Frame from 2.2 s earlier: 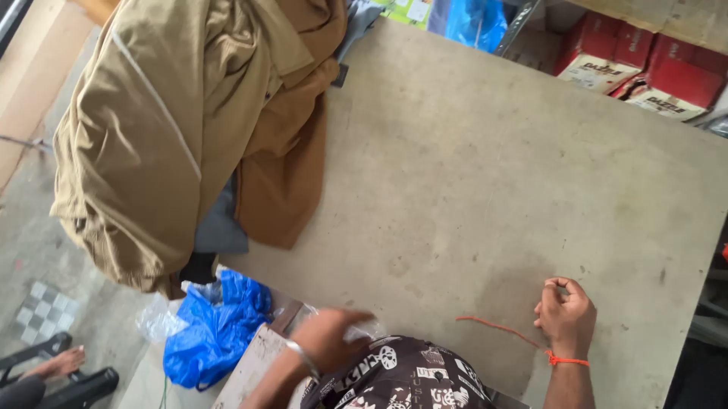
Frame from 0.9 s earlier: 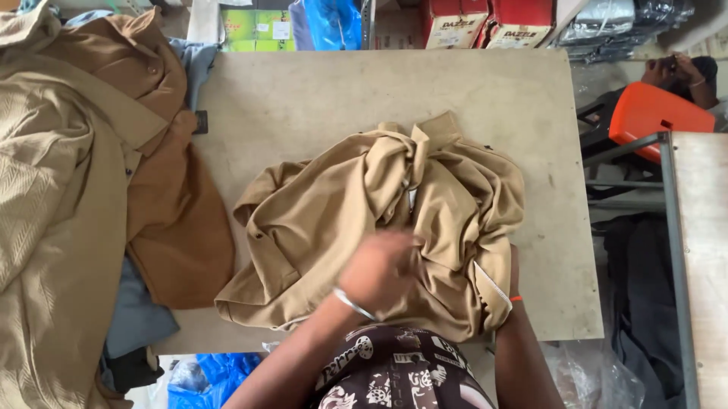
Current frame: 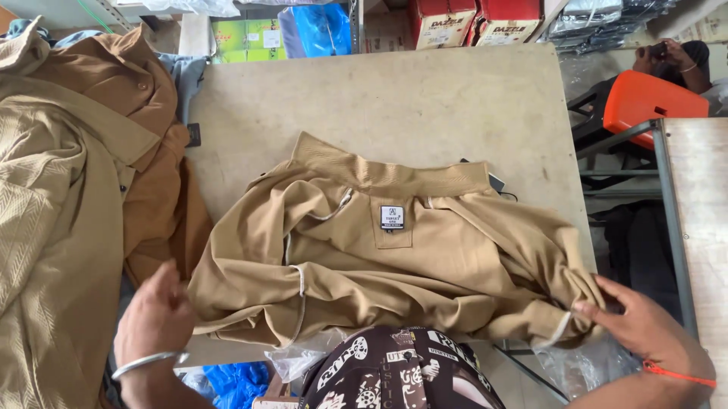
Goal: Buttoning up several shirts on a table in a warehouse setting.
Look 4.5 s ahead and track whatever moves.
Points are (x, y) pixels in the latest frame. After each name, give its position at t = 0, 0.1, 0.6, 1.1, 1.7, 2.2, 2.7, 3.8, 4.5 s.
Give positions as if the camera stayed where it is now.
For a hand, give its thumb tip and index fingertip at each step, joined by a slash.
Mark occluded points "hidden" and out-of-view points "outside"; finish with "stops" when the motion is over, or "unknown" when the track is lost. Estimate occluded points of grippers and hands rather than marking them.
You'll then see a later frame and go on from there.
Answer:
tan textured button-up shirt with hang tag: (392, 256) (392, 261) (385, 265) (443, 197) (387, 241) (383, 247) (388, 243) (409, 234) (426, 231)
left hand: (185, 295)/(180, 276) (210, 249)/(190, 222) (294, 222)/(292, 213) (312, 219)/(303, 188) (394, 229)/(402, 210) (416, 226)/(425, 208) (392, 241)/(374, 183) (293, 284)/(280, 274) (373, 161)/(351, 149)
right hand: (585, 303)/(584, 278) (577, 279)/(593, 257) (513, 275)/(521, 275) unknown

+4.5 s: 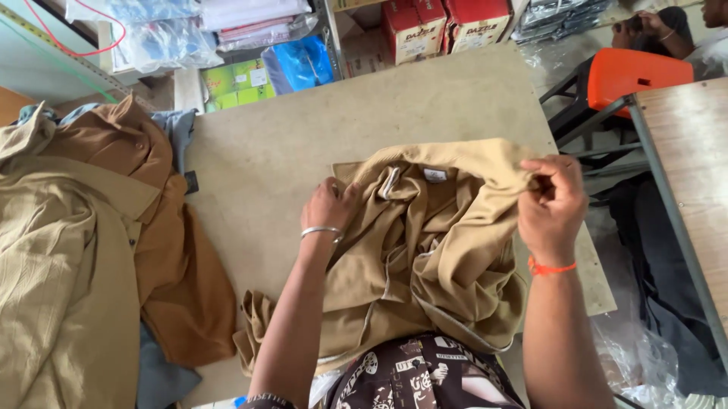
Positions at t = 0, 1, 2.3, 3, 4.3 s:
tan textured button-up shirt with hang tag: (415, 250) (383, 233) (403, 245) (412, 249) (401, 241)
left hand: (357, 188)/(335, 180) (309, 169)/(309, 151) (396, 202)/(388, 181) (415, 200)/(395, 187) (378, 176)/(366, 157)
right hand: (534, 187)/(526, 165) (430, 196)/(458, 158) (413, 199)/(419, 192) (410, 214)/(411, 202) (396, 298)/(394, 260)

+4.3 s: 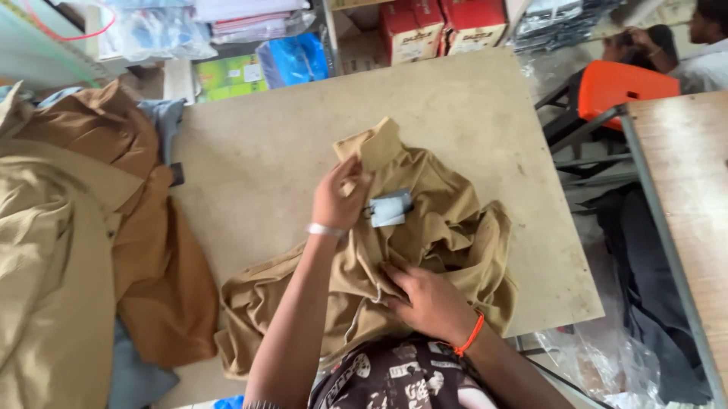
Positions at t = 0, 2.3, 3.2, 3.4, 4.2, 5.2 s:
tan textured button-up shirt with hang tag: (392, 244) (374, 303) (395, 282) (399, 286) (362, 301) (346, 284)
left hand: (370, 178)/(359, 158) (152, 280)/(111, 249) (295, 283)/(295, 261) (288, 269)/(292, 254) (125, 303)/(117, 277) (115, 275)/(97, 271)

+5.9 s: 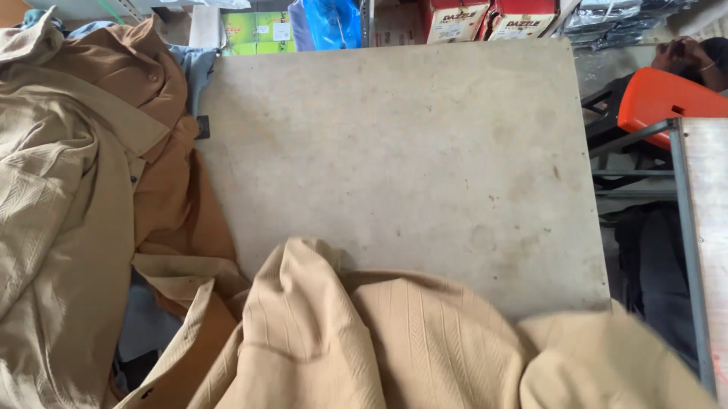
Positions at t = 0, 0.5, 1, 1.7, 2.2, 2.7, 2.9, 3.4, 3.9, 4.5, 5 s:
tan textured button-up shirt with hang tag: (398, 347) (417, 180) (403, 213) (408, 207) (403, 198) (404, 200) (400, 203) (382, 193) (386, 193) (404, 192) (417, 186)
left hand: (61, 388)/(69, 375) (303, 51)/(301, 42) (263, 207)/(251, 183) (259, 258)/(244, 242) (324, 328)/(309, 313) (314, 292)/(297, 289) (322, 300)/(311, 299) (305, 320)/(300, 315) (314, 376)/(332, 346) (398, 184)/(399, 170) (448, 113)/(445, 102)

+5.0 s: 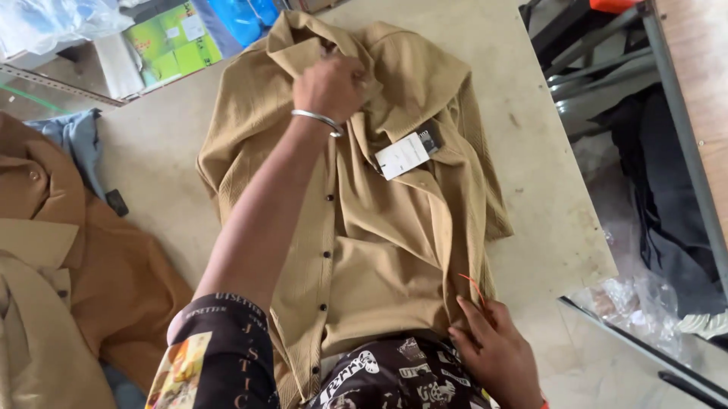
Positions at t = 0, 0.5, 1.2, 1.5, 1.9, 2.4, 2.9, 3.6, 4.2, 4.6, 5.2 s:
tan textured button-up shirt with hang tag: (358, 193) (364, 188) (370, 212) (361, 207) (367, 211) (384, 194) (355, 167) (353, 131) (353, 136) (355, 137) (352, 132)
left hand: (372, 81)/(364, 67) (311, 9)/(320, 15) (318, 31)/(305, 22) (313, 44)/(298, 11) (319, 60)/(312, 39) (304, 37)/outside (310, 73)/(311, 59) (307, 99)/(319, 85) (322, 94)/(328, 79) (324, 91)/(325, 83) (325, 84)/(326, 72)
right hand: (452, 333)/(464, 298) (453, 355)/(474, 309) outside/(432, 392) (419, 403)/(415, 391) outside/(439, 399) outside/(438, 387) (333, 94)/(342, 92) (321, 115)/(347, 101) (343, 90)/(350, 86) (357, 100)/(359, 101) (357, 92)/(356, 97)

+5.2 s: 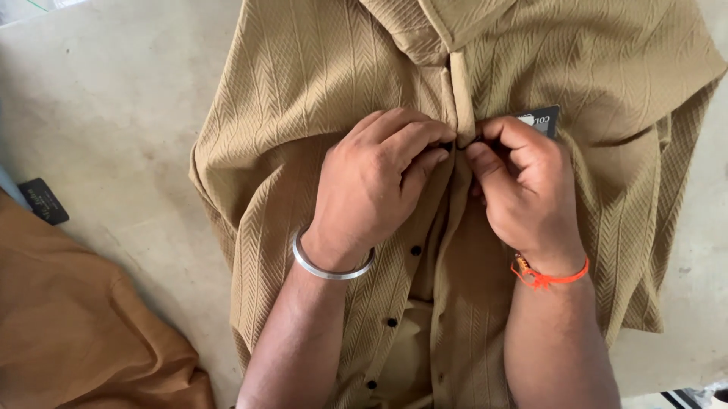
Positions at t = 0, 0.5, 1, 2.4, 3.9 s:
tan textured button-up shirt with hang tag: (449, 193) (446, 196) (442, 199) (447, 206) (439, 211)
left hand: (441, 152)/(446, 132) (434, 155)/(444, 134) (433, 150)/(450, 131) (448, 145)/(450, 129) (438, 157)/(434, 124)
right hand: (474, 146)/(472, 154) (475, 144)/(477, 152) (466, 143)/(476, 154) (476, 152)/(476, 143) (452, 168)/(475, 161)

